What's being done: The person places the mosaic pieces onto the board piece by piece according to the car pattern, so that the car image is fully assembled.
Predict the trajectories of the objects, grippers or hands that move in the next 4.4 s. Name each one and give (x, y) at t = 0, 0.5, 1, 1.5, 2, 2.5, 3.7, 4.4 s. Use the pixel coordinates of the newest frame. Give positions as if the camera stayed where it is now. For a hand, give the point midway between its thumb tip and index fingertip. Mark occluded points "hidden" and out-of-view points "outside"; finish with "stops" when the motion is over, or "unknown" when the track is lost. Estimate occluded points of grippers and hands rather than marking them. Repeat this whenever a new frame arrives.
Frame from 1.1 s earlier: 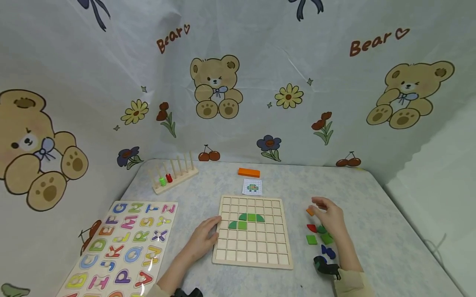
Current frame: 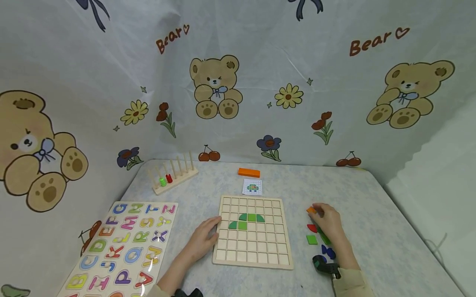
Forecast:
orange square tile: (311, 210) (311, 206) (302, 200) (284, 202) (272, 206) (261, 213) (253, 224) (252, 225)
right hand: (316, 210) (315, 207) (305, 201) (287, 203) (275, 208) (263, 215) (254, 225) (254, 227)

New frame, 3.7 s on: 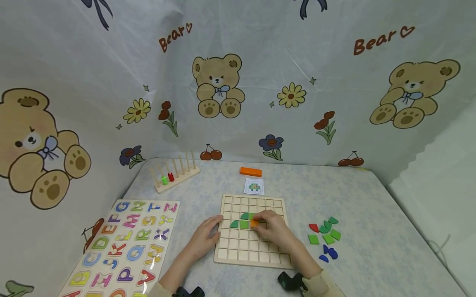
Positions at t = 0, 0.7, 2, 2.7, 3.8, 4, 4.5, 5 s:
red quarter-circle tile: (314, 228) (314, 228) (314, 228) (314, 227) (304, 224) (303, 224) (302, 222) (303, 219)
right hand: (256, 224) (255, 226) (312, 220) (319, 228) (308, 226) (308, 226) (309, 222) (309, 218)

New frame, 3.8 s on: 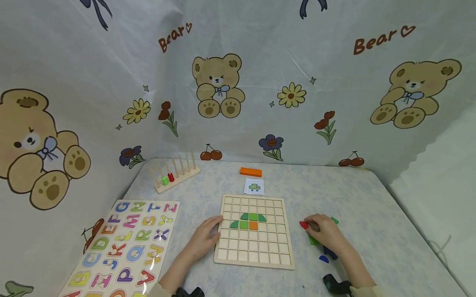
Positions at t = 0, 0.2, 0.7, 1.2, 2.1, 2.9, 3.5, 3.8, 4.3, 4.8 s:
red quarter-circle tile: (304, 224) (303, 224) (302, 222) (303, 220) (302, 220) (302, 218) (282, 215) (273, 217) (263, 222) (263, 225)
right hand: (308, 226) (308, 226) (309, 223) (309, 218) (306, 221) (303, 218) (283, 216) (274, 218) (264, 222) (262, 226)

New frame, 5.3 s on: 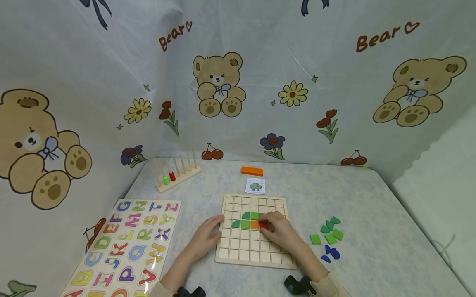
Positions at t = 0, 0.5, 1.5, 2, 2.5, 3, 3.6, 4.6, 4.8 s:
dark green quarter-circle tile: (335, 220) (335, 220) (335, 220) (335, 220) (335, 220) (333, 220) (330, 216) (324, 212) (319, 208)
right hand: (262, 227) (263, 226) (289, 212) (337, 215) (345, 223) (341, 221) (335, 216) (326, 211) (320, 208)

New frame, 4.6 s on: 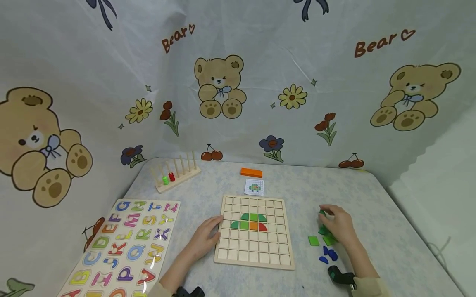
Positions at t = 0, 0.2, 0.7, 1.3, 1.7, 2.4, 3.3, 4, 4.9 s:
dark green quarter-circle tile: (323, 213) (317, 209) (296, 211) (280, 216) (274, 220) (271, 225) stops
right hand: (324, 212) (319, 210) (298, 211) (280, 217) (273, 221) (271, 225) (273, 224) (333, 218) (331, 225)

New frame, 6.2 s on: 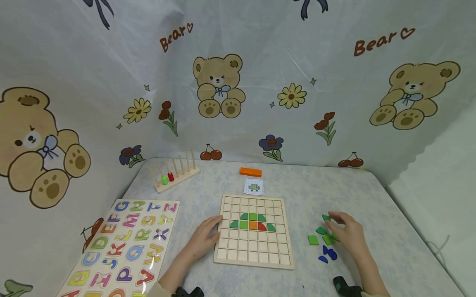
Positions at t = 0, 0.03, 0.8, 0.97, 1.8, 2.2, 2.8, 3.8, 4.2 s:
dark green quarter-circle tile: (326, 218) (326, 217) (294, 211) (286, 210) (251, 218) (238, 226) (234, 232) stops
right hand: (331, 218) (331, 217) (299, 213) (290, 212) (255, 221) (241, 228) (235, 234) stops

